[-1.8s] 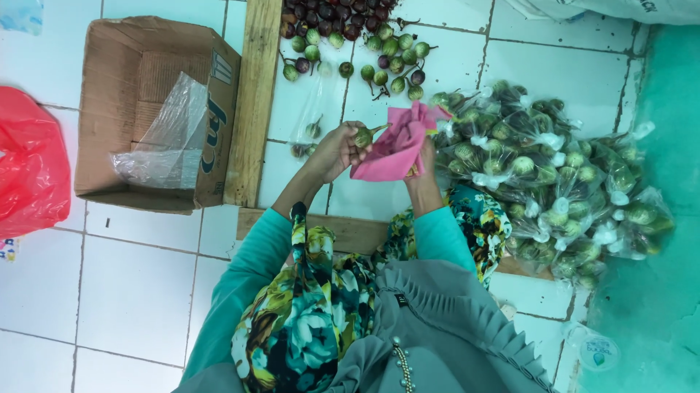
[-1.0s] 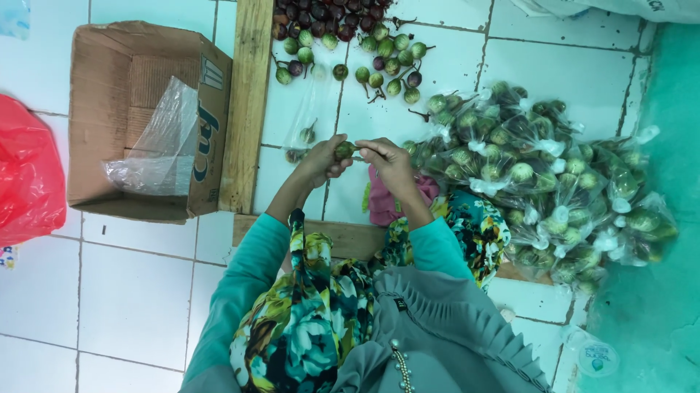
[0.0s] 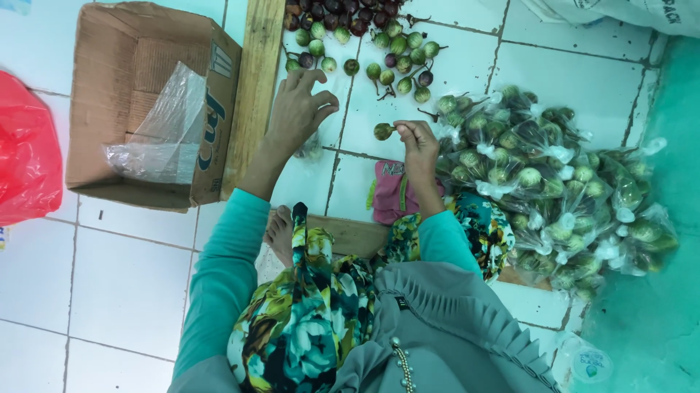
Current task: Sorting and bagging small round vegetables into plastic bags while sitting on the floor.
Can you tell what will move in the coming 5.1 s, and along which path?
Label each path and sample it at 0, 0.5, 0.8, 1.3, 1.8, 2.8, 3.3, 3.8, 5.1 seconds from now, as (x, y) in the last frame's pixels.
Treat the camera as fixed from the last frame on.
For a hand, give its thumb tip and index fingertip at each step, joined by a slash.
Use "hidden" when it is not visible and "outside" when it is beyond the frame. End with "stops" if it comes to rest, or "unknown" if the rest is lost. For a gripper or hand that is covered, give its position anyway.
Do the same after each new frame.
small round green eggplant: (383, 131) (318, 111) (300, 124) hidden hidden hidden hidden hidden hidden
clear plastic bag with eggplants: (310, 140) (293, 153) (278, 157) (262, 155) (268, 153) (280, 166) (301, 201) (258, 354) (174, 268)
left hand: (338, 106)/(332, 103) (317, 127)/(310, 125) (299, 134)/(293, 132) (264, 132)/(262, 132) (265, 138)/(263, 136) (291, 128)/(286, 124) (286, 120)/(283, 125) (229, 295)/(231, 286) (235, 251)/(258, 256)
right hand: (401, 125)/(395, 124) (333, 102)/(333, 102) (306, 110)/(311, 113) (267, 117)/(290, 134) (287, 166)/(286, 146) (307, 156)/(307, 138) (337, 139)/(352, 95) (325, 257)/(341, 250) (214, 210)/(226, 204)

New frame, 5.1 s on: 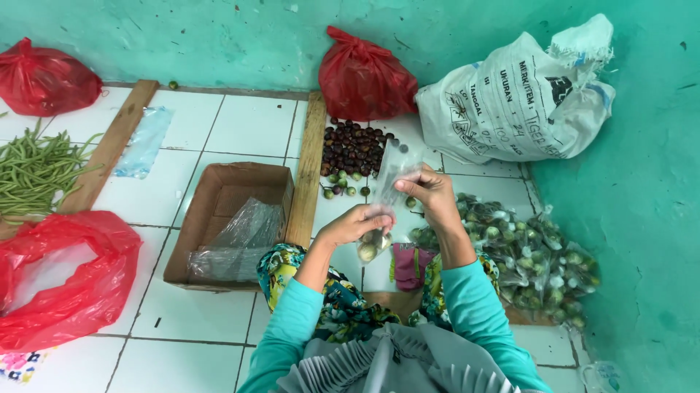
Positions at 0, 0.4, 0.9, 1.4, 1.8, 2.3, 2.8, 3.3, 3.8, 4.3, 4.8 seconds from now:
clear plastic bag with eggplants: (382, 207) (391, 219) (385, 232) (378, 245) (387, 241) (386, 251) (381, 249) (385, 247) (384, 246) (389, 245) (389, 241)
left hand: (390, 219)/(398, 225) (395, 229)/(402, 230) (390, 237)/(396, 245) (385, 249)/(388, 261) (382, 241)/(393, 253) (385, 234)/(393, 254) (384, 230)/(393, 254) (387, 239)/(394, 251) stops
right hand: (394, 185)/(397, 183) (389, 193)/(394, 191) (396, 200)/(399, 195) (393, 231)/(386, 210) (401, 201)/(401, 195) (397, 223)/(401, 226) (389, 229)/(389, 225) (391, 228)/(395, 221) (389, 229)/(390, 213) (403, 214)/(404, 221) (405, 205)/(404, 209)

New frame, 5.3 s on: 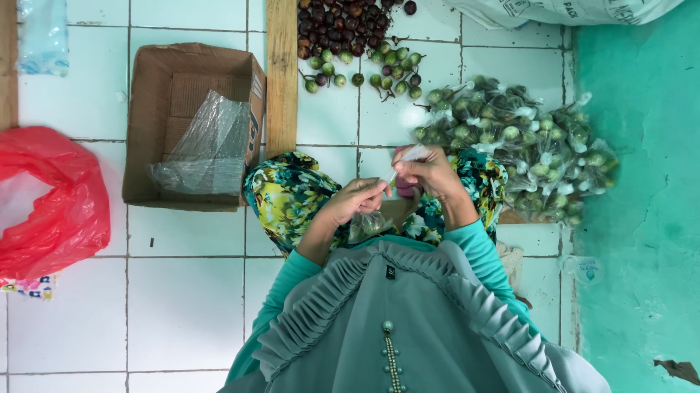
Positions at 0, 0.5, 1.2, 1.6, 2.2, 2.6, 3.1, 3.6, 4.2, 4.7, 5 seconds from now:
clear plastic bag with eggplants: (375, 207) (359, 203) (364, 185) (346, 205) (353, 193) (368, 183) (366, 180) (369, 179) (375, 179) (371, 173) (378, 180)
left hand: (383, 183)/(391, 195) (372, 180)/(378, 190) (372, 176)/(376, 187) (374, 188)/(374, 195) (373, 179)/(359, 194) (371, 179)/(379, 164) (363, 168)/(370, 158) (370, 180)/(365, 176) (370, 175)/(369, 174) (368, 171)/(367, 166) (374, 176)/(376, 170)
right hand: (393, 165)/(393, 159) (403, 164)/(398, 145) (415, 149)/(419, 171) (385, 185)/(386, 176) (376, 184)/(369, 168) (377, 163)/(377, 166) (373, 171)/(369, 162) (374, 176)/(369, 171) (376, 176)/(377, 164) (383, 178)/(394, 153) (384, 175)/(387, 157)

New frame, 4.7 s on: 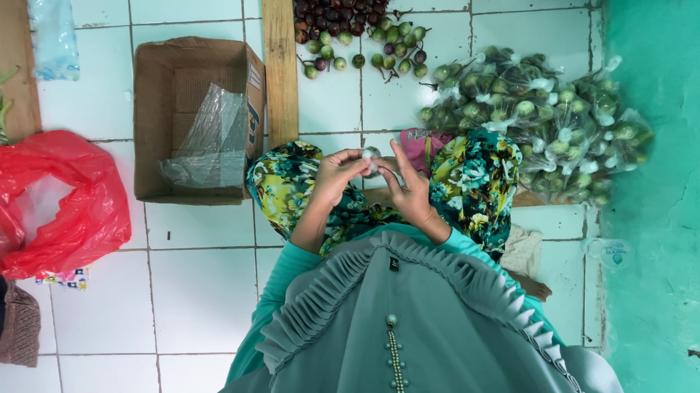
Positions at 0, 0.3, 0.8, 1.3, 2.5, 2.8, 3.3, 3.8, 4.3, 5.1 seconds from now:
pink cloth: (423, 147) (423, 147) (423, 147) (423, 147) (423, 147) (423, 147) (420, 154) (416, 147) (386, 155) (344, 155)
clear plastic bag with eggplants: (371, 164) (377, 171) (384, 182) (436, 165) (568, 147) hidden hidden hidden hidden hidden
left hand: (368, 161)/(367, 156) (374, 166)/(377, 160) (384, 166)/(385, 159) (435, 158)/(440, 152) (559, 141)/(577, 126) (509, 129)/(521, 115) (435, 146)/(439, 134) (389, 154)/(389, 152) (318, 137)/(322, 128) (220, 162)/(221, 154)
right hand: (383, 168)/(391, 142) (383, 166)/(384, 147) (389, 163)/(389, 156) (440, 154)/(440, 147) (585, 147)/(587, 133) (585, 136)/(587, 116) (568, 142)/(585, 117) (397, 160)/(394, 150) (375, 151)/(373, 145) (208, 167)/(206, 159)

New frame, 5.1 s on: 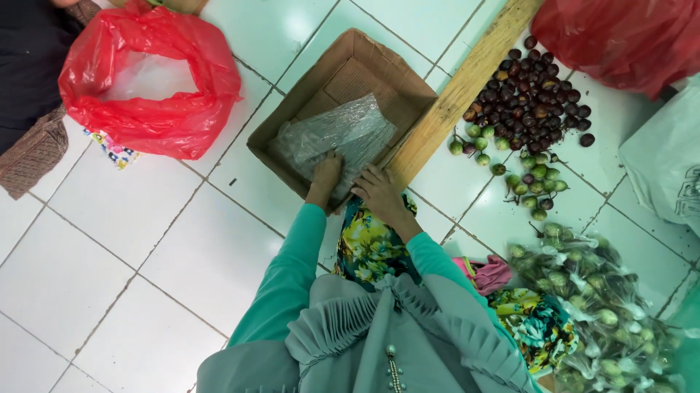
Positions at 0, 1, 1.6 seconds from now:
pink cloth: (483, 274) (499, 280) (489, 274)
empty clear plastic bag: (334, 133) (440, 183) (430, 173)
left hand: (336, 165)/(340, 158) (458, 211)/(464, 212) (478, 167)/(484, 163)
right hand: (353, 185)/(353, 175) (461, 287)/(476, 270) (467, 279)/(476, 270)

